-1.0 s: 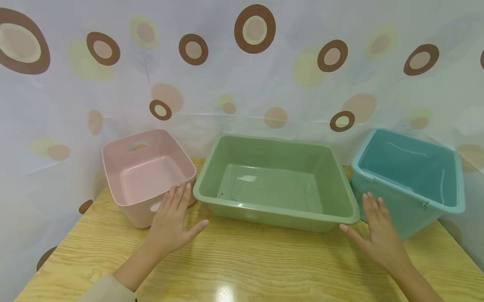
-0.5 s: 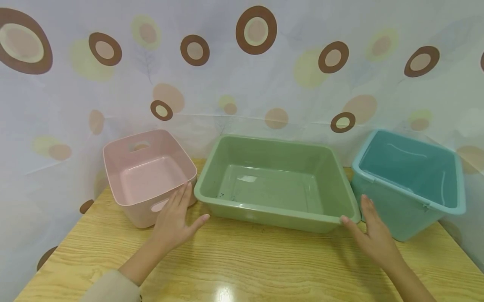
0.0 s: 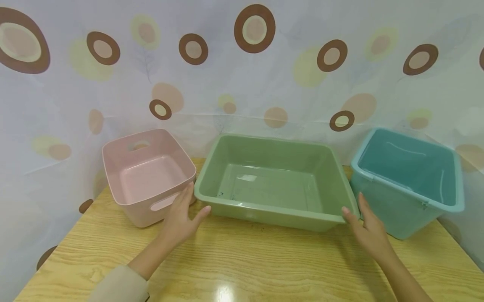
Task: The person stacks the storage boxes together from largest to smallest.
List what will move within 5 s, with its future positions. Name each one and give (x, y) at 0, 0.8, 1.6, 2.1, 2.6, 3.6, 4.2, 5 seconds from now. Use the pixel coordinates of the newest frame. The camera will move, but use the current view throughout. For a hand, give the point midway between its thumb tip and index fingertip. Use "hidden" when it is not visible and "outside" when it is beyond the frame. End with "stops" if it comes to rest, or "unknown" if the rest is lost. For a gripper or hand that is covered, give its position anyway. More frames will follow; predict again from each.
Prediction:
left hand: (208, 193) (208, 184) (211, 180) (210, 182) (210, 184) stops

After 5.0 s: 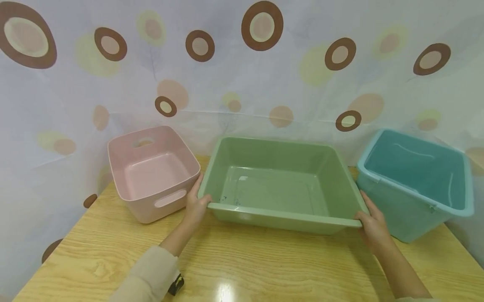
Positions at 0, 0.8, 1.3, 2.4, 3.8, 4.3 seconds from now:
left hand: (213, 185) (213, 186) (212, 187) (211, 191) (209, 195) (209, 196)

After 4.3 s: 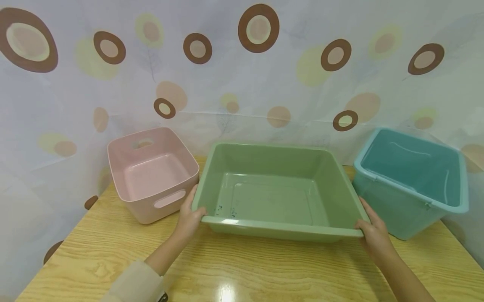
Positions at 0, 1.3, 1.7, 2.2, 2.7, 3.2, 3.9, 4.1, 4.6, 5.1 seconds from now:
green plastic tub: (277, 191) (277, 196) (277, 197) (277, 198) (276, 199) (276, 200) (276, 202) stops
left hand: (208, 197) (207, 201) (206, 202) (205, 204) (205, 205) (203, 206) (204, 209) stops
right hand: (359, 209) (361, 214) (362, 215) (362, 216) (362, 218) (362, 218) (364, 221) stops

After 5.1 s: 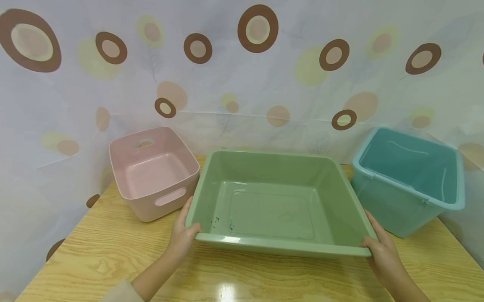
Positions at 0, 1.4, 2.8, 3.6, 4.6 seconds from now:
left hand: (203, 210) (203, 210) (202, 208) (191, 206) (163, 208)
right hand: (364, 222) (365, 223) (369, 220) (395, 213) (343, 203)

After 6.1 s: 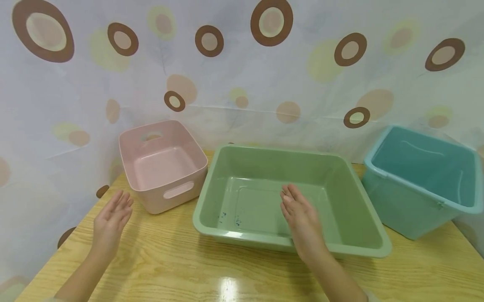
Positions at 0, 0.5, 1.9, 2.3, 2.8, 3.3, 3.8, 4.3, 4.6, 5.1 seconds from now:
pink storage box with handles: (163, 166) (163, 166) (163, 166) (163, 166) (163, 166) (163, 166) (160, 169) (156, 169) (151, 166) (153, 156)
left hand: (136, 196) (131, 184) (152, 174) (154, 174) (152, 178) (146, 181) (145, 187) (133, 188) (129, 180) (124, 171)
right hand: (291, 188) (270, 181) (227, 159) (220, 159) (221, 158) (224, 161) (222, 164) (214, 163) (209, 159) (205, 150)

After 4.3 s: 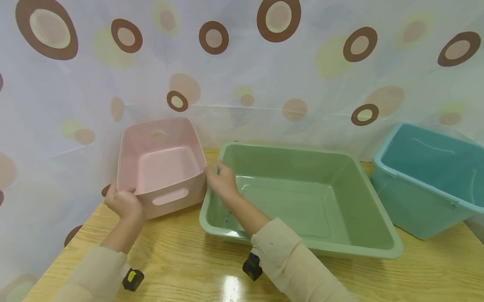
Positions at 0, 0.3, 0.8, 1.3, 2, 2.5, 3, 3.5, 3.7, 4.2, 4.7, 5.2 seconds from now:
pink storage box with handles: (162, 168) (157, 164) (159, 155) (158, 148) (170, 140) (183, 141) (192, 142) (201, 150) (200, 158) (197, 167) (199, 176) (197, 180)
left hand: (138, 187) (134, 179) (129, 170) (124, 161) (133, 153) (147, 153) (158, 151) (165, 140) (162, 138) (146, 135) (135, 132) (131, 130)
right hand: (219, 161) (214, 158) (210, 148) (210, 146) (220, 140) (235, 139) (246, 136) (259, 138) (260, 141) (262, 144) (268, 148) (268, 149)

